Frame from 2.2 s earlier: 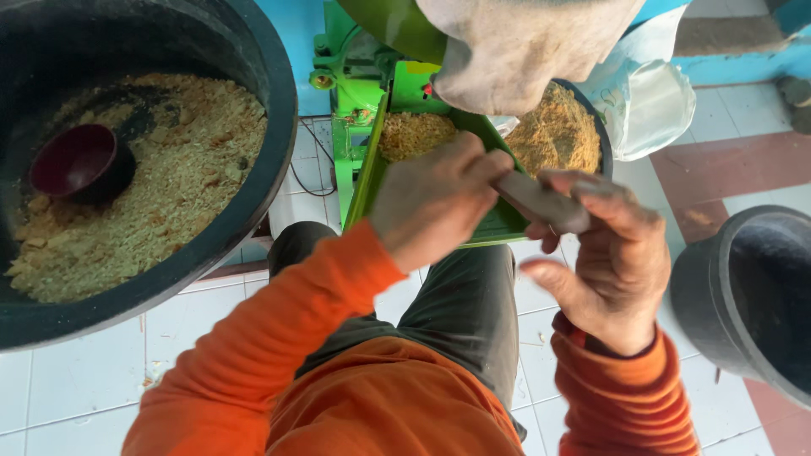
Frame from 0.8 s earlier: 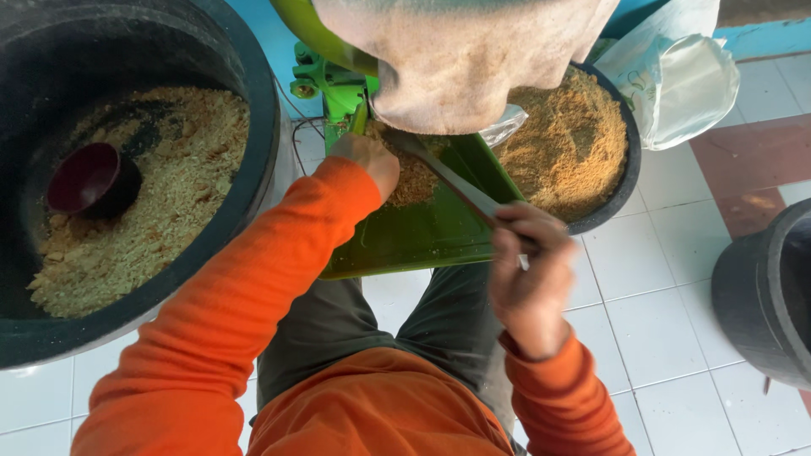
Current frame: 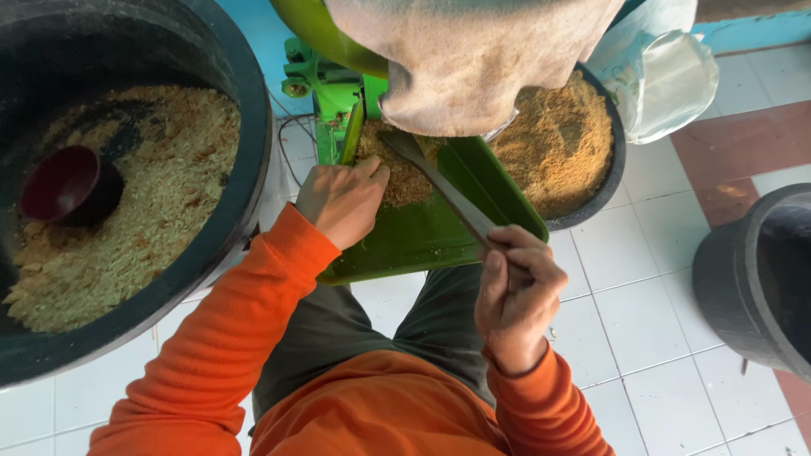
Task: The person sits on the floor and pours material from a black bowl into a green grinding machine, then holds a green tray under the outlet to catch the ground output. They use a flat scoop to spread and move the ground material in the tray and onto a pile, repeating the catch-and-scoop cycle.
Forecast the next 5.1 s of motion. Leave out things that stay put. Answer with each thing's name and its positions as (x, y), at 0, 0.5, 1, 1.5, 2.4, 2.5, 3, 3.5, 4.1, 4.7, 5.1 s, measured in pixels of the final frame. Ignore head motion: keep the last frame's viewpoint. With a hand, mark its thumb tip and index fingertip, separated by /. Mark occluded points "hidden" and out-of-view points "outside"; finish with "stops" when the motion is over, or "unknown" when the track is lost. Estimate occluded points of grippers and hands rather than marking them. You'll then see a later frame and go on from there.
wooden spatula: (452, 198) (426, 184) (472, 199) (450, 172) (462, 202) (448, 202) (444, 176) (464, 181) (463, 210) (416, 196) (452, 175)
left hand: (360, 199)/(371, 184) (364, 200)/(378, 187) (369, 204)/(379, 198) (375, 201)/(379, 199) (375, 205)/(369, 205) (372, 207)/(366, 208) (375, 198)/(371, 194) (379, 196)/(380, 190) (369, 225)/(357, 229) (367, 229)/(358, 227) (367, 228)/(366, 219)
right hand: (484, 246)/(509, 246) (443, 237)/(455, 235) (519, 262)/(533, 259) (464, 205)/(463, 186) (509, 256)/(504, 234) (492, 253)/(486, 229) (474, 214)/(467, 191) (496, 232)/(493, 212) (544, 302)/(536, 273) (443, 263)/(442, 233) (490, 225)/(481, 204)

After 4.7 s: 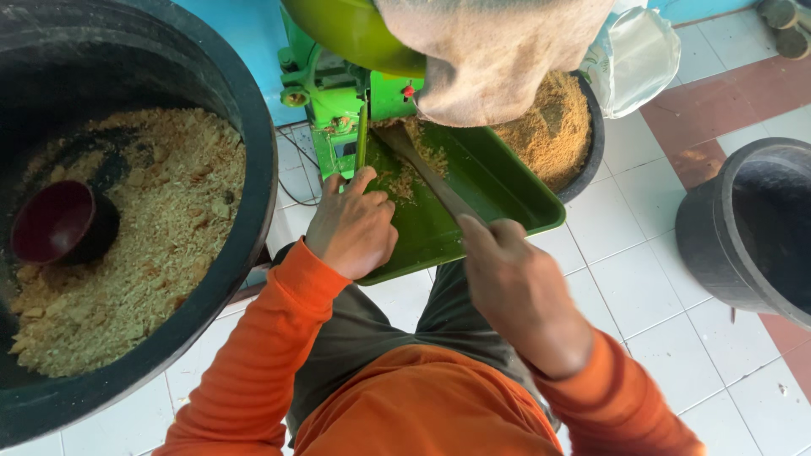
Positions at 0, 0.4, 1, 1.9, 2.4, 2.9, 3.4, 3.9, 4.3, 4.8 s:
wooden spatula: (438, 187) (472, 164) (497, 200) (506, 194) (463, 164) (522, 201) (487, 172) (471, 160) (509, 159) (495, 167)
left hand: (385, 227)/(376, 226) (383, 227)/(381, 218) (392, 208)/(399, 194) (398, 237)/(401, 214) (395, 239)/(397, 219) (393, 236)/(394, 228) (392, 229)/(394, 220) (396, 223)/(397, 216) (355, 201)/(354, 179) (350, 208)/(350, 182)
right hand: (473, 249)/(469, 220) (515, 206)/(504, 188) (561, 261)/(544, 232) (576, 252)/(569, 227) (485, 202)/(482, 181) (611, 265)/(596, 230) (524, 209)/(514, 185) (524, 202)/(516, 184) (615, 205)/(598, 192) (604, 216)/(592, 199)

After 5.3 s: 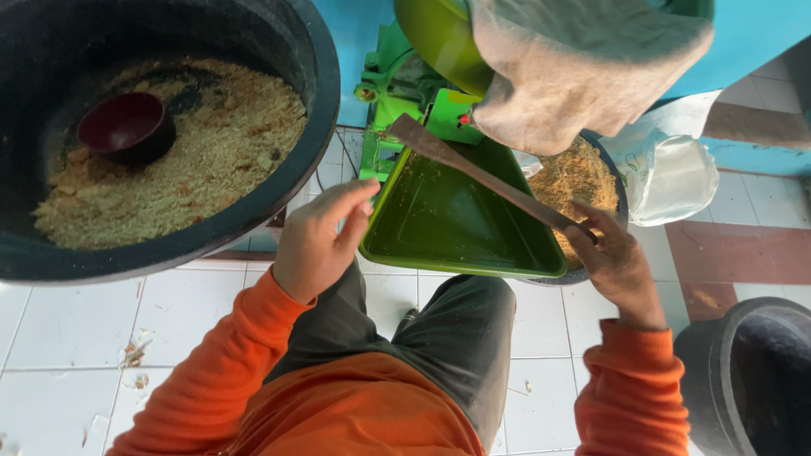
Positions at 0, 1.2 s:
left hand: (365, 207)/(371, 178) (335, 169)/(336, 142)
right hand: (573, 230)/(573, 209) (432, 261)/(427, 223)

